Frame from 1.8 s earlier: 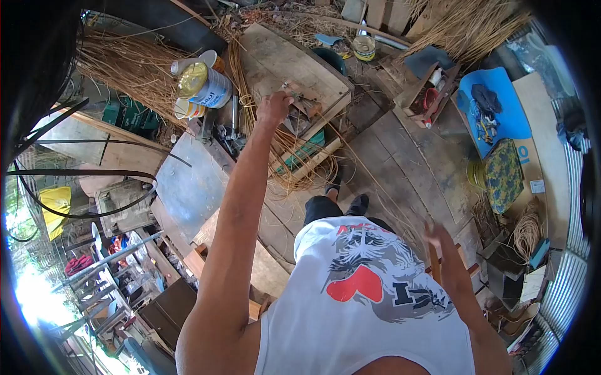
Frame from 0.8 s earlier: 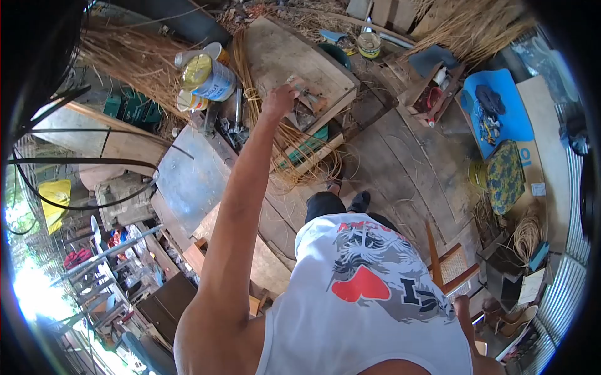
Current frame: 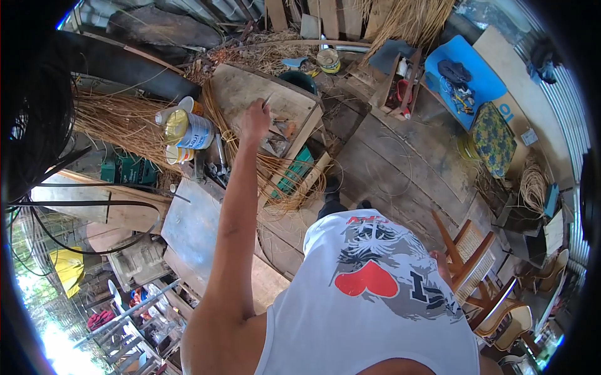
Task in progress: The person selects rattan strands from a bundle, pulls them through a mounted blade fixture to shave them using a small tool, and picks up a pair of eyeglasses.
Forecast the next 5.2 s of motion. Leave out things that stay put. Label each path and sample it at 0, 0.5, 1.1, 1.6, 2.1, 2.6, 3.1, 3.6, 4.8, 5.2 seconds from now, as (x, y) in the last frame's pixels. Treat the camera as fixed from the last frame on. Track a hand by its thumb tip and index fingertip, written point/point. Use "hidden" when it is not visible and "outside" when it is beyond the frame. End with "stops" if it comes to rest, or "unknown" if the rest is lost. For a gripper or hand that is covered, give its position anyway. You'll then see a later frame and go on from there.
long thin rattan strand: (404, 220) (399, 213) (380, 202) (378, 234) (362, 216) (389, 212) (394, 228) (402, 219) (381, 158) (398, 179)
small metal blade tool: (266, 101) (224, 143) (357, 210) (227, 282) (273, 244) (335, 221) (234, 281) (223, 293) (370, 177) (328, 106)
left hand: (267, 107)/(264, 107) (240, 153)/(234, 154) (362, 207)/(361, 202) (238, 277)/(232, 284) (287, 248)/(275, 239) (345, 228)/(336, 229) (242, 282)/(234, 284) (235, 295)/(225, 292) (380, 189)/(378, 185) (342, 116)/(337, 111)
right hand: (431, 252)/(428, 256) (424, 234)/(422, 236) (396, 212)/(393, 210) (468, 195)/(469, 193) (430, 199)/(428, 197) (432, 203)/(431, 201) (459, 199)/(460, 195) (461, 194)/(462, 190) (414, 168)/(415, 164) (443, 234)/(440, 237)

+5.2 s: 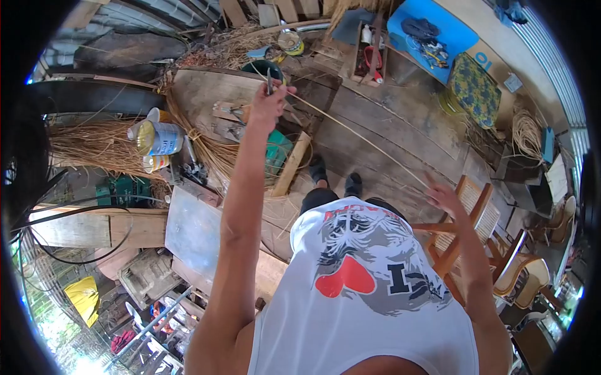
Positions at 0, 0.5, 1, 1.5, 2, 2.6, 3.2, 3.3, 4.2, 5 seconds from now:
long thin rattan strand: (362, 138) (203, 66) (205, 107) (229, 110) (212, 105) (210, 106) (319, 147) (316, 147) (351, 155) (371, 149)
small metal blade tool: (269, 82) (83, 70) (208, 117) (198, 106) (212, 117) (223, 120) (225, 118) (225, 117) (224, 120) (352, 147)
left hand: (285, 87)/(280, 84) (106, 55)/(87, 72) (220, 109)/(224, 113) (209, 104)/(210, 109) (210, 118)/(212, 119) (222, 118)/(222, 117) (226, 119)/(223, 119) (225, 118)/(224, 118) (225, 118)/(223, 118) (359, 155)/(352, 155)
right hand: (429, 190)/(428, 195) (323, 112)/(318, 109) (232, 117)/(236, 121) (257, 115)/(257, 114) (242, 116)/(240, 113) (243, 116)/(250, 117) (429, 206)/(433, 208) (426, 205)/(430, 204) (425, 189)/(425, 184) (393, 151)/(386, 151)

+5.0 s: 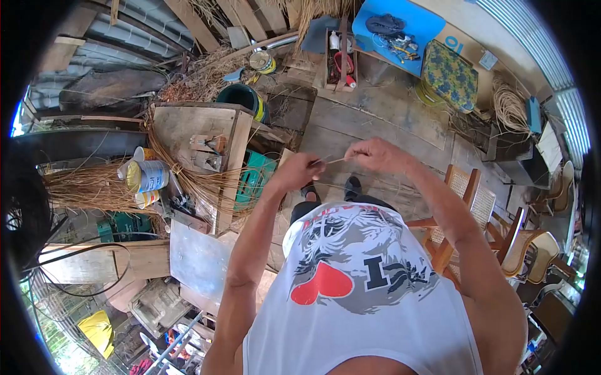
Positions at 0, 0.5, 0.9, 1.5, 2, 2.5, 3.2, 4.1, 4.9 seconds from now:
long thin rattan strand: (335, 161) (347, 184) (354, 195) (385, 167) (404, 72) (395, 67) (428, 44) outside outside
small metal blade tool: (316, 162) (182, 265) (204, 295) (254, 206) (367, 79) (287, 40) (419, 20) (278, 7) outside
left hand: (324, 169)/(318, 170) (191, 260)/(187, 265) (218, 288)/(206, 291) (268, 212)/(262, 207) (395, 92)/(384, 78) (297, 44)/(284, 45) (430, 30)/(420, 23) (287, 10)/(280, 12) outside
right hand: (356, 159)/(350, 160) (426, 145)/(428, 145) (422, 160)/(425, 161) (502, 115)/(500, 116) (427, 89)/(428, 85) (466, 105)/(468, 107) (453, 49)/(452, 48) (431, 12)/(426, 18) outside

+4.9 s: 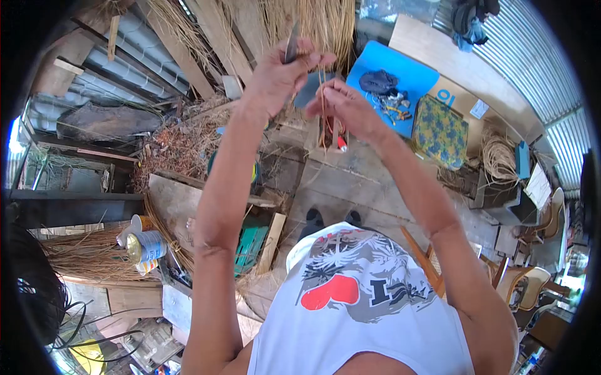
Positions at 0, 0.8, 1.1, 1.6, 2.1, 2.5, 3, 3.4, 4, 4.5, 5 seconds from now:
long thin rattan strand: (322, 89) (281, 101) (294, 121) (283, 114) (211, 44) (177, 58) (170, 62) (147, 46) outside outside outside
small metal blade tool: (291, 44) (215, 73) (181, 91) (130, 92) (76, 56) (113, 57) (159, 65) (114, 57) (158, 101) (166, 103) (175, 104)
left hand: (317, 57)/(317, 54) (228, 63)/(238, 65) (188, 80)/(194, 82) (137, 85)/(142, 85) (86, 46)/(87, 46) (100, 67)/(105, 59) (163, 62)/(166, 62) (120, 54)/(125, 54) (162, 95)/(169, 97) (171, 95)/(176, 99) (176, 99)/(184, 101)
right hand: (326, 90)/(318, 95) (328, 130)/(323, 138) (406, 179)/(408, 184) (451, 185)/(453, 190) (340, 80)/(339, 76) (284, 68)/(286, 68) (179, 64)/(180, 53) (161, 46)/(160, 54) outside outside outside

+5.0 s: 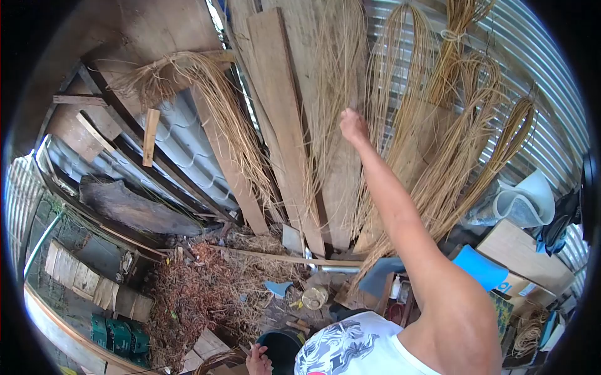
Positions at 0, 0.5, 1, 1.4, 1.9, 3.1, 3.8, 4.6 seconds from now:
long thin rattan strand: (336, 103) (311, 139) hidden hidden hidden hidden hidden hidden
small metal blade tool: (249, 352) (263, 363) outside outside outside outside outside hidden
left hand: (251, 345)/(261, 347) (269, 359)/(276, 359) outside outside outside outside outside outside
right hand: (342, 112)/(345, 114) (328, 108)/(324, 113) (341, 118)/(345, 116) (320, 267)/(322, 264) outside/(303, 374) outside outside outside

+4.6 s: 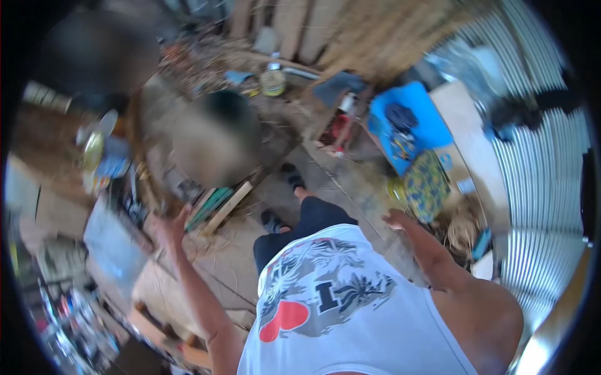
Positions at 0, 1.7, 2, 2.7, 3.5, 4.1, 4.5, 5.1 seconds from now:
dark-framed eyeglasses: hidden (396, 136) (396, 136) (396, 136) (400, 144) (407, 146) (412, 143) (434, 147)
left hand: (189, 209)/(152, 209) (285, 228)/(280, 237) (295, 275)/(288, 271) (317, 255)/(310, 252) (326, 255)/(320, 253) (336, 251)/(330, 250) (334, 257)/(328, 256) (360, 275)/(354, 275)
right hand: (380, 217)/(388, 215) (389, 189)/(389, 192) (389, 159)/(388, 163) (385, 145)/(388, 150) (406, 145)/(404, 149) (408, 144)/(409, 149) (412, 140)/(412, 144) (438, 133)/(436, 135)

